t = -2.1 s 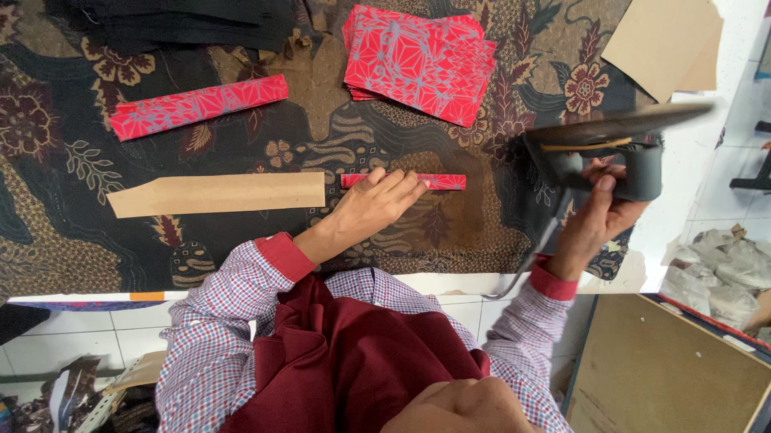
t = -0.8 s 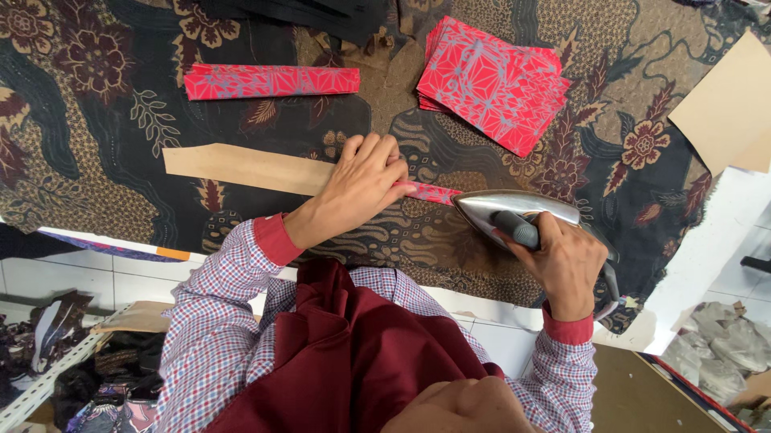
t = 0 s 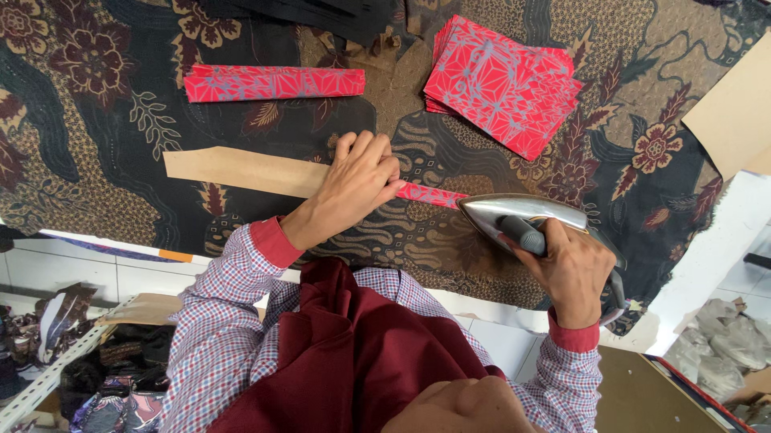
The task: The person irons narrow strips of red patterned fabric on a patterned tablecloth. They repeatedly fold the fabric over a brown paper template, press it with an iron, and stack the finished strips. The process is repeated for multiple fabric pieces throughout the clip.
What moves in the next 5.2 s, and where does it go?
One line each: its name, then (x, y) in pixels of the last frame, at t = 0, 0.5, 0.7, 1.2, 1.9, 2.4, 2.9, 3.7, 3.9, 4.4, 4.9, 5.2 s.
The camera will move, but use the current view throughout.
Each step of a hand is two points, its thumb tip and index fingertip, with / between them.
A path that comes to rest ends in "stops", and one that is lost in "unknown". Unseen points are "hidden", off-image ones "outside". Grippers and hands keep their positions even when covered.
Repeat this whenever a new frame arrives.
clothes iron with dark handle: (532, 231) (486, 218) (464, 207) (481, 214) (589, 224) (694, 205) stops
red patterned fabric strip: (418, 192) (405, 189) (413, 190) (432, 193) (458, 196) (447, 196) (375, 159) (275, 72) (263, 68) hidden hidden hidden
left hand: (402, 185)/(391, 179) (399, 182)/(389, 173) (381, 169)/(394, 155) (390, 192)/(408, 183) (407, 185)/(404, 175) (396, 180)/(403, 178) (308, 155)/(304, 149) (292, 115)/(285, 61) (302, 112)/(290, 50) (387, 115)/(409, 79) (456, 72)/(455, 68) (460, 80)/(472, 62)
right hand: (509, 238)/(542, 233) (469, 232)/(495, 217) (446, 224)/(473, 212) (451, 222)/(479, 212) (581, 213)/(612, 219) (623, 226)/(637, 237) (443, 162)/(440, 151) (313, 110)/(308, 56) (297, 135)/(311, 49) (495, 120)/(496, 103) (507, 112)/(510, 101) (506, 117)/(520, 105)

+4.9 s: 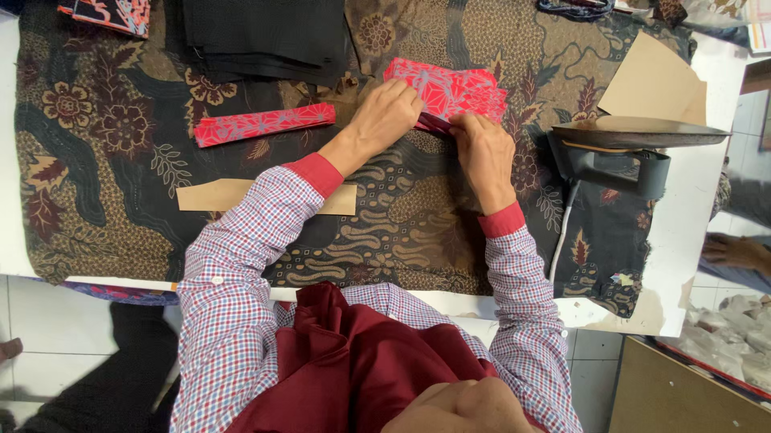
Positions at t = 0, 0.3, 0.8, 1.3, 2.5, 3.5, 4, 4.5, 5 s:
long brown paper template: (241, 196) (241, 196) (241, 196) (241, 196) (330, 209) (399, 206) (405, 208) (416, 206) (426, 207)
red patterned fabric strip: (443, 95) (445, 98) (447, 93) (402, 164) (430, 214) (429, 202) stops
left hand: (410, 110)/(410, 108) (414, 114)/(419, 98) (424, 89)/(431, 83) (379, 204)/(382, 191) (330, 214)/(328, 207) (365, 214)/(360, 203) (364, 219)/(360, 208) (406, 245)/(413, 233) (418, 232)/(414, 223)
right hand: (454, 128)/(454, 119) (456, 133)/(462, 120) (470, 115)/(476, 110) (459, 204)/(465, 197) (454, 245)/(467, 227) (476, 221)/(502, 207) (473, 221)/(500, 210) (469, 229)/(458, 215) (458, 239)/(462, 227)

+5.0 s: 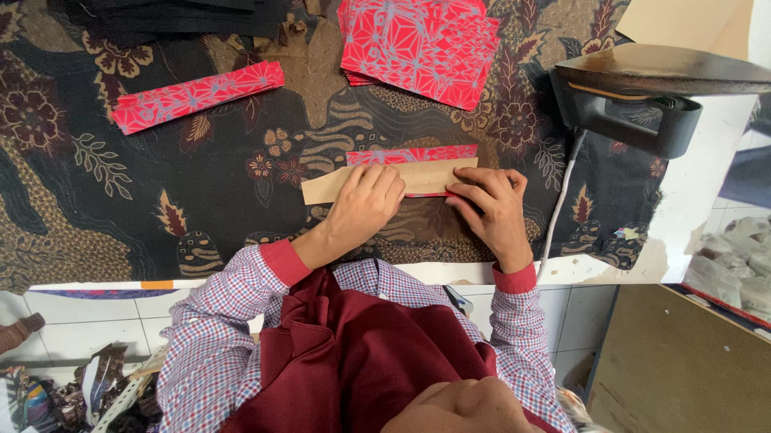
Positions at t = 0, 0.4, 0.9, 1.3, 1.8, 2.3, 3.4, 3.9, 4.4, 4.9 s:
clothes iron with dark handle: (638, 94) (638, 94) (638, 94) (638, 94) (638, 94) (546, 149) (404, 162) (481, 201) (411, 204) (487, 182)
long brown paper template: (402, 178) (402, 178) (406, 173) (416, 178) (427, 177) (427, 178) (361, 187) (379, 188) (354, 187) (357, 182)
red patterned fabric strip: (413, 159) (414, 159) (422, 156) (430, 167) (421, 169) (423, 168) (386, 196) (397, 174) stops
left hand: (402, 194)/(396, 185) (400, 201)/(389, 184) (387, 179)/(413, 136) (399, 185)/(426, 152) (410, 185)/(429, 152) (411, 188)/(427, 154) (359, 203)/(354, 197) (361, 201)/(350, 196) (334, 190)/(334, 182) (329, 195)/(324, 168)
right hand: (448, 200)/(453, 185) (455, 192)/(462, 185) (457, 183)/(466, 152) (456, 182)/(452, 156) (541, 158)/(570, 149) (569, 175)/(582, 153) (401, 178)/(424, 161) (480, 221)/(501, 206) (399, 225)/(422, 211) (494, 187)/(511, 173)

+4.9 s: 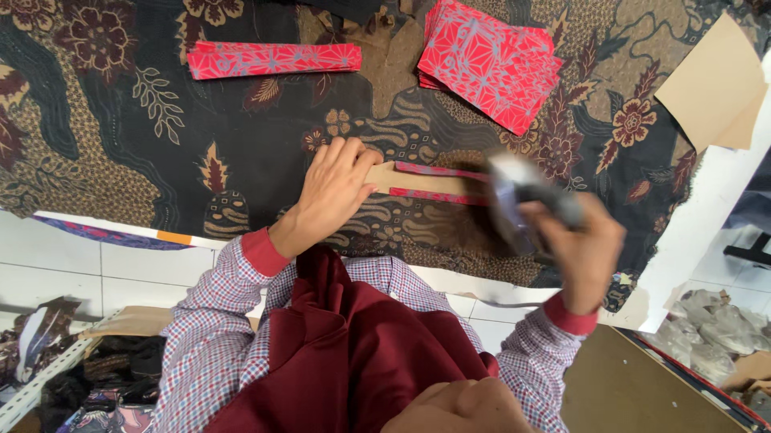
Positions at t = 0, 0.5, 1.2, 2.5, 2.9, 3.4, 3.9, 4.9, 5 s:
clothes iron with dark handle: (530, 207) (647, 177) (647, 177) (647, 177) (647, 177) (647, 177) (648, 183) (517, 207) (517, 206)
long brown paper template: (401, 180) (412, 183) (278, 151) (268, 157) stops
red patterned fabric strip: (446, 174) (446, 174) (442, 180) (448, 177) (447, 177) (444, 175) (441, 177) (427, 175) (427, 173)
left hand: (375, 188)/(379, 160) (371, 173)/(380, 163) (244, 139)/(247, 121) (422, 179)/(437, 165) (423, 176)/(438, 162) (448, 200)/(475, 178) (446, 203)/(472, 180) (418, 171)/(410, 156) (418, 173)/(407, 160)
right hand: (536, 212)/(553, 203) (568, 221)/(572, 220) (493, 210)/(494, 201) (490, 188)/(499, 190) (489, 186)/(500, 190) (495, 187)/(502, 188) (609, 207)/(639, 213) (497, 218)/(528, 212) (498, 217)/(527, 211)

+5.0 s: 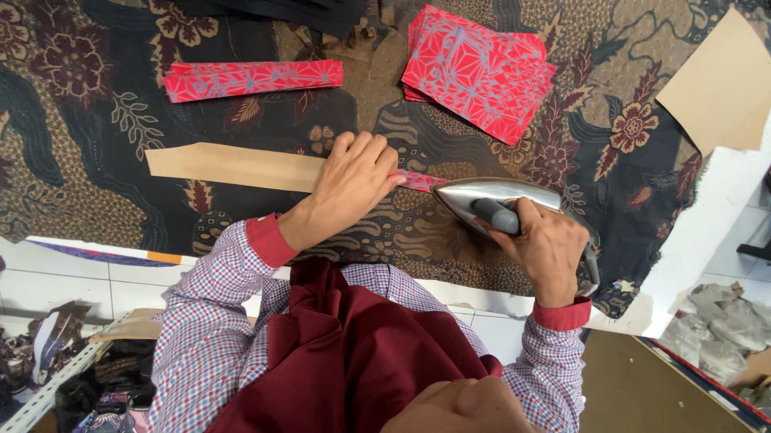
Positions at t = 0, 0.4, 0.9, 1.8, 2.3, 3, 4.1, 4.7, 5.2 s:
clothes iron with dark handle: (505, 210) (504, 213) (500, 211) (430, 184) (489, 198) (681, 179) (668, 168) stops
red patterned fabric strip: (412, 179) (398, 180) (394, 181) (403, 178) (408, 177) (435, 178) (235, 70) hidden hidden
left hand: (402, 180)/(390, 166) (383, 174)/(373, 171) (380, 174)/(369, 171) (356, 166)/(374, 149) (374, 182)/(389, 170) (389, 164)/(398, 149) (158, 73)/(156, 60) (279, 79)/(273, 55) (447, 65)/(450, 60)
right hand: (487, 222)/(516, 216) (487, 224)/(518, 219) (483, 224)/(511, 215) (414, 205)/(441, 191) (468, 206)/(501, 205) (690, 202)/(675, 191) (308, 56)/(313, 44) (438, 81)/(436, 60) (478, 120)/(507, 87)

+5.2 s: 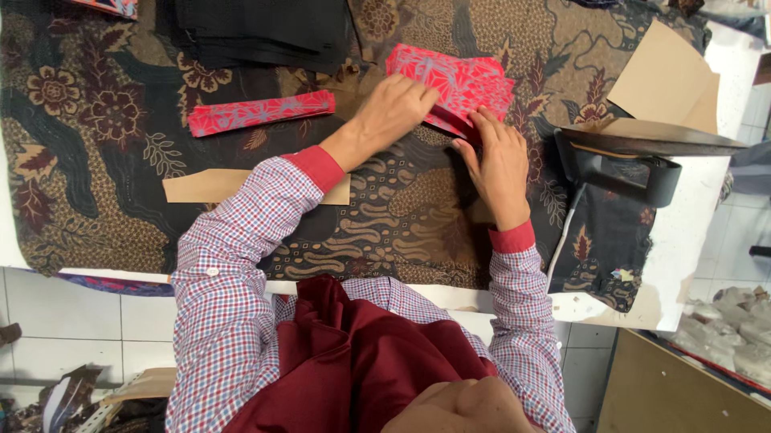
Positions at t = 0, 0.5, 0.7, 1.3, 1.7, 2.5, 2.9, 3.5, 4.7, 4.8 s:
long brown paper template: (236, 186) (236, 186) (236, 186) (320, 205) (416, 205) (414, 204) (429, 204) stops
red patterned fabric strip: (448, 89) (443, 133) (431, 182) (440, 204) (441, 194) stops
left hand: (423, 102)/(425, 98) (413, 153)/(414, 148) (368, 196)/(367, 173) (354, 206)/(354, 200) (394, 203)/(399, 191) (376, 203)/(373, 190) (415, 237)/(424, 222) (424, 224)/(424, 214) (417, 203)/(440, 168) (418, 206)/(443, 175)
right hand: (455, 141)/(474, 111) (484, 163)/(478, 146) (465, 211)/(457, 195) (462, 238)/(469, 214) (495, 220)/(497, 213) (487, 215)/(515, 207) (480, 223)/(473, 209) (465, 227)/(471, 218) (466, 221)/(485, 182) (467, 221)/(484, 180)

